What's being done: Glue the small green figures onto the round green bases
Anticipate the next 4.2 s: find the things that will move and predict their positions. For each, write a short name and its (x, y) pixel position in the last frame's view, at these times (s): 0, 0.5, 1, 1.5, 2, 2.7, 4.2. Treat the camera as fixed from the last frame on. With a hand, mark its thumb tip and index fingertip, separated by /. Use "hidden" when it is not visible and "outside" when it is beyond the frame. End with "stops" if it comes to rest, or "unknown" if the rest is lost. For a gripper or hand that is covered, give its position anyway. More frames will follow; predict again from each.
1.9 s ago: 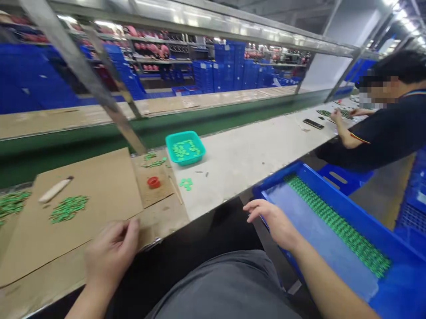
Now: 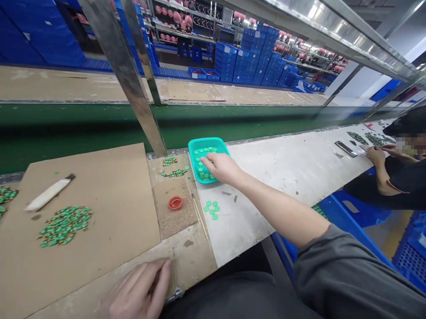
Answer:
thin wooden glue brush: (200, 215) (200, 215) (200, 215) (200, 215) (200, 217) (279, 207) (229, 205)
handful of round green bases: (212, 166) (218, 203) (215, 207) (219, 205) (225, 200) stops
left hand: (165, 270)/(167, 269) (169, 267)/(169, 269) (169, 269)/(169, 271) (169, 271)/(169, 273) (168, 273)/(170, 275) (208, 226)/(210, 221) (195, 254)/(197, 257)
right hand: (200, 162)/(207, 173) (212, 207)/(207, 199) (207, 202)/(205, 207) (216, 200)/(213, 202) (200, 221)/(200, 227) (273, 202)/(272, 207) (219, 205)/(221, 205)

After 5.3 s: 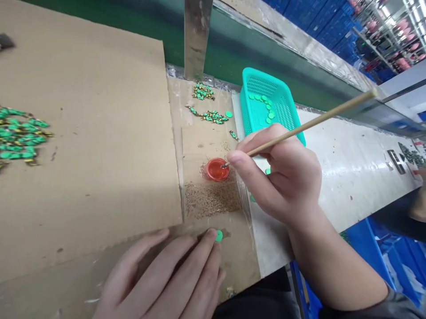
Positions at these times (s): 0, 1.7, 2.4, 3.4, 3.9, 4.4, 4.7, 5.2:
thin wooden glue brush: (300, 129) (334, 283) (319, 275) (351, 181) (281, 146) (322, 156) (320, 245) (309, 252)
left hand: (208, 271)/(219, 255) (200, 288)/(221, 263) (198, 292)/(226, 259) (210, 285)/(228, 256) (216, 278)/(225, 251) (213, 280)/(225, 255) (215, 286)/(224, 258) (212, 290)/(226, 261)
right hand: (228, 156)/(242, 177) (246, 252)/(245, 260) (235, 251)/(238, 259) (265, 178)/(258, 187) (220, 159)/(231, 180) (237, 168)/(242, 187) (256, 234)/(261, 248) (233, 243)/(239, 256)

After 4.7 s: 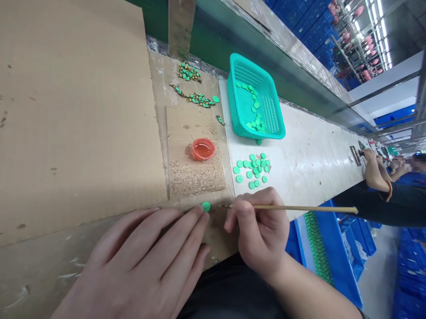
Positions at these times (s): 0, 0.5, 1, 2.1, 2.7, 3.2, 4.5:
thin wooden glue brush: (290, 208) (280, 216) (279, 217) (273, 302) (308, 287) outside (287, 245)
round green base: (206, 206) (206, 206) (206, 206) (210, 215) (202, 214) stops
left hand: (199, 258)/(208, 234) (196, 262)/(210, 236) (196, 264)/(208, 239) (209, 249)/(215, 234) unknown
right hand: (238, 204)/(241, 215) (217, 214)/(222, 225) (216, 214)/(222, 224) (242, 257)/(226, 260) (284, 280)/(271, 285) unknown

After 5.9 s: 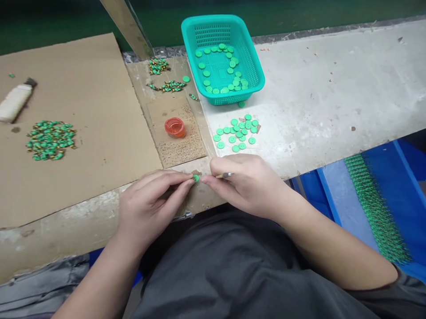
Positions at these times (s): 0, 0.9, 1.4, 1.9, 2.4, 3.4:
thin wooden glue brush: (223, 175) (223, 168) (213, 174) (215, 168) (217, 152) (186, 157)
small green and gold figure: (194, 176) (195, 184) (194, 184) (194, 185) (195, 180) hidden
right hand: (201, 178)/(219, 189) (191, 176)/(204, 183) (181, 180)/(191, 184) (185, 175)/(198, 184) (199, 172)/(206, 180) (185, 177)/(184, 183)

